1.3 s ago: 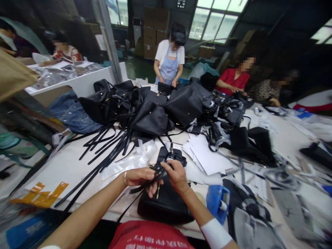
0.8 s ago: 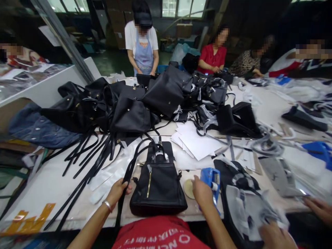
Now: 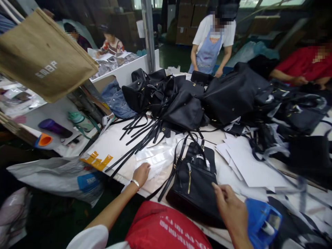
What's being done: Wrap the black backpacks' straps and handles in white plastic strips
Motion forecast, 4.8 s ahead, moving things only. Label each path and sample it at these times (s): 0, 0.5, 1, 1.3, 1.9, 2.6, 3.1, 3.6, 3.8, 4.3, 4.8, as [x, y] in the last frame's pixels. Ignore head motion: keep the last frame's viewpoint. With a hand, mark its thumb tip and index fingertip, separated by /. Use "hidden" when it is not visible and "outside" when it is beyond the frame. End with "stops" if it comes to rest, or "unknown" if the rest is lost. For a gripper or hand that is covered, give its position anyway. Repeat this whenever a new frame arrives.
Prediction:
translucent white plastic sleeve: hidden [141, 168] [153, 170] [155, 168] [148, 171] [150, 174] [145, 170] [147, 168] [149, 172] [150, 177] [154, 181]
left hand: [150, 170]/[152, 167] [141, 166]/[141, 161] [164, 174]/[164, 170] [158, 161]/[158, 164] [149, 170]/[146, 171] [151, 168]/[151, 171] [137, 158]/[138, 158] [140, 161]/[140, 164] [147, 171]/[146, 171] [147, 172]/[149, 171] [152, 178]/[160, 176]
right hand: [216, 189]/[217, 193] [166, 178]/[168, 180] [166, 178]/[165, 178] [166, 178]/[167, 180] [151, 172]/[154, 173] [149, 175]/[152, 179] [152, 171]/[155, 177] [156, 169]/[157, 171] [153, 170]/[153, 172] [152, 173]/[154, 178] [153, 181]/[155, 184]

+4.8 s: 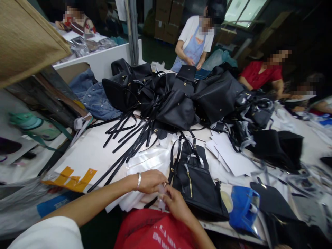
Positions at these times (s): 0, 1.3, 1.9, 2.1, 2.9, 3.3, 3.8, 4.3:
translucent white plastic sleeve: [162, 195] [154, 179] [153, 181] [154, 182] [158, 181] [156, 181] [146, 185] [142, 182]
left hand: [161, 192]/[170, 188] [153, 181]/[149, 181] [144, 171]/[145, 170] [146, 174]/[148, 176] [156, 182]/[155, 184] [155, 183]/[155, 180] [148, 180]/[147, 182] [144, 178]/[143, 179]
right hand: [162, 196]/[163, 198] [156, 183]/[158, 175] [163, 181]/[162, 183] [165, 183]/[163, 184] [162, 181]/[162, 177] [157, 177]/[159, 184] [155, 195]/[154, 193] [155, 191]/[153, 193]

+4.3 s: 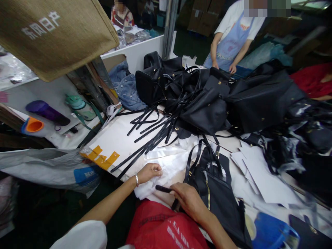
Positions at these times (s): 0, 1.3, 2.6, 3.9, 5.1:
black backpack with gold zipper: [215, 194] [216, 193] [230, 194] [224, 195] [216, 198]
translucent white plastic sleeve: [160, 178] [170, 181] [193, 179] [180, 168] [159, 172]
left hand: [163, 175]/[161, 175] [172, 179]/[171, 180] [191, 176]/[191, 177] [187, 168]/[185, 172] [165, 180]/[164, 181]
right hand: [173, 192]/[170, 192] [187, 186]/[185, 180] [201, 185]/[197, 177] [197, 183]/[194, 178] [178, 183]/[178, 183]

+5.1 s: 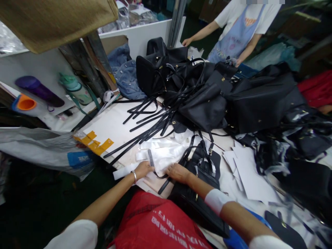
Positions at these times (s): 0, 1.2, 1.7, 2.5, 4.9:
black backpack with gold zipper: [202, 190] [203, 186] [202, 186] [203, 187] [202, 181]
translucent white plastic sleeve: [151, 161] [149, 165] [153, 167] [160, 173] [162, 173]
left hand: [156, 169]/[155, 170] [151, 167]/[149, 170] [157, 174]/[154, 175] [160, 174]/[156, 176] [166, 168]/[164, 170]
right hand: [168, 173]/[168, 174] [168, 188]/[168, 185] [167, 174]/[165, 175] [166, 160]/[167, 160] [243, 217]/[242, 216]

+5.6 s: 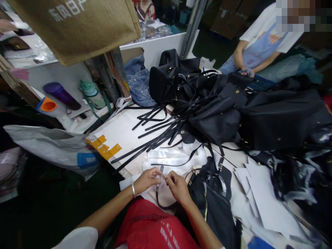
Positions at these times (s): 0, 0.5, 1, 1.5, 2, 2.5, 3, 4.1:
black backpack with gold zipper: [213, 206] [213, 206] [213, 206] [213, 206] [213, 206] [210, 192] [212, 192] [215, 204]
translucent white plastic sleeve: [161, 177] [161, 171] [161, 168] [160, 168] [160, 168] [155, 169] [155, 170] [173, 182]
left hand: [162, 182]/[162, 177] [161, 171]/[159, 173] [160, 168]/[158, 168] [161, 168]/[158, 166] [160, 167]/[158, 168] [155, 168]/[155, 169] [156, 169]/[157, 170] [171, 182]/[173, 185]
right hand: [166, 177]/[168, 183] [166, 169]/[166, 171] [166, 165]/[165, 172] [163, 166]/[164, 172] [162, 167]/[163, 172] [171, 166]/[170, 167] [178, 174]/[177, 175] [175, 186]/[173, 178]

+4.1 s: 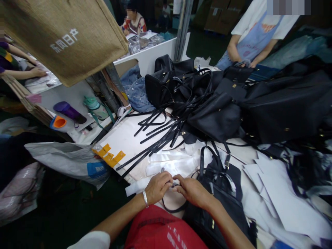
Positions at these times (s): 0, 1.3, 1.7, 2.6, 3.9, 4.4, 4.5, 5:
black backpack with gold zipper: [222, 204] [218, 211] [219, 212] [242, 243] outside outside outside outside
translucent white plastic sleeve: [163, 173] [161, 184] [156, 210] outside outside outside outside outside
translucent white plastic sleeve: [174, 183] [159, 172] [166, 175] hidden hidden hidden hidden hidden
left hand: [171, 183]/[174, 186] [161, 171]/[160, 172] [167, 175]/[167, 176] [175, 240]/[174, 222] [186, 248]/[187, 232] [185, 243]/[181, 243] unknown
right hand: [176, 188]/[174, 180] [164, 190]/[166, 194] [165, 211]/[164, 209] [202, 225]/[202, 227] [196, 246]/[189, 223] outside/[188, 236] outside/[188, 239] outside/[192, 241]

